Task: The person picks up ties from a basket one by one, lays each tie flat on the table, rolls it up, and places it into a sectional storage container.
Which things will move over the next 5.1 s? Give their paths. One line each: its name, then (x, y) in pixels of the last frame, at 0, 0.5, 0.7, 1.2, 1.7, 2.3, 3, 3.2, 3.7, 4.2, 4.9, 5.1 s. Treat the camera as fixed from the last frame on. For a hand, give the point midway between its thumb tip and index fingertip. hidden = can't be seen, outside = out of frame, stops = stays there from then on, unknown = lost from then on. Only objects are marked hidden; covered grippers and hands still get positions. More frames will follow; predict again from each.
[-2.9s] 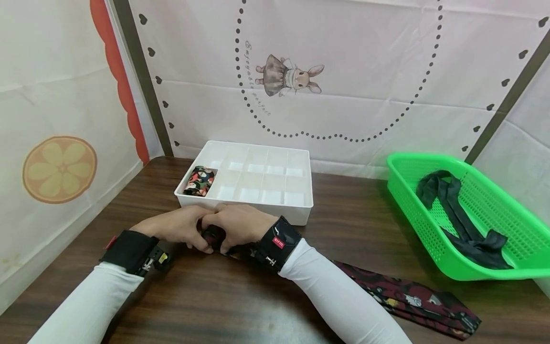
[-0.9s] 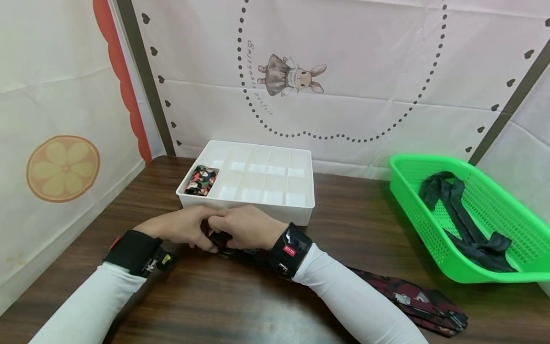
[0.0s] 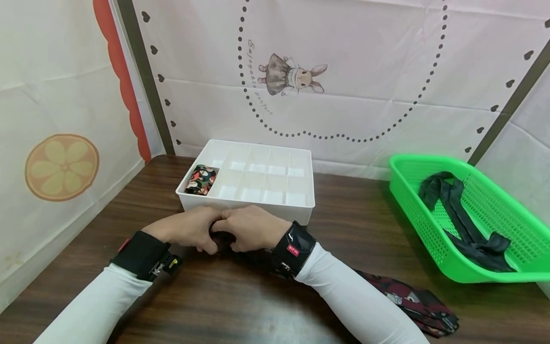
maroon patterned tie: (368, 279) (372, 279) (368, 278) (270, 262) (268, 260) (258, 255) stops
right hand: (214, 238) (216, 235) (217, 235) (218, 234) (216, 235) (216, 232) (219, 233) (224, 232) stops

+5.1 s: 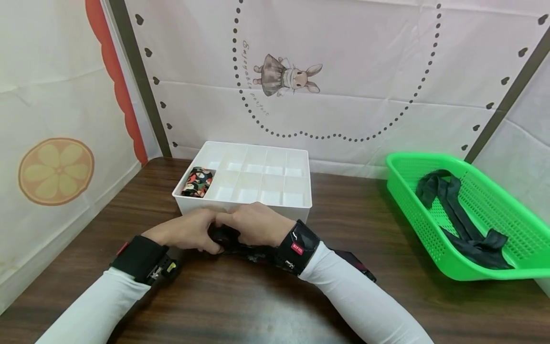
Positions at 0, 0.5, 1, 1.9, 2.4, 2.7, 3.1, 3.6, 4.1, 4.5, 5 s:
maroon patterned tie: (254, 254) (248, 258) (247, 258) (246, 260) (244, 256) (240, 254) (238, 253) (235, 250) (234, 251) (237, 255) (237, 256)

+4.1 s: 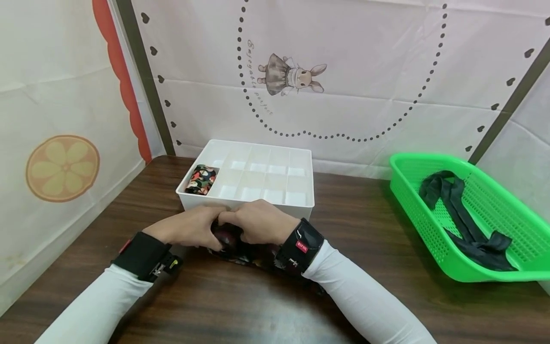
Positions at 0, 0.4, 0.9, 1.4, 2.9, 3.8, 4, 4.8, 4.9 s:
maroon patterned tie: (237, 249) (240, 253) (240, 254) (234, 250) (225, 242) (226, 244) (226, 247) (238, 246) (237, 245)

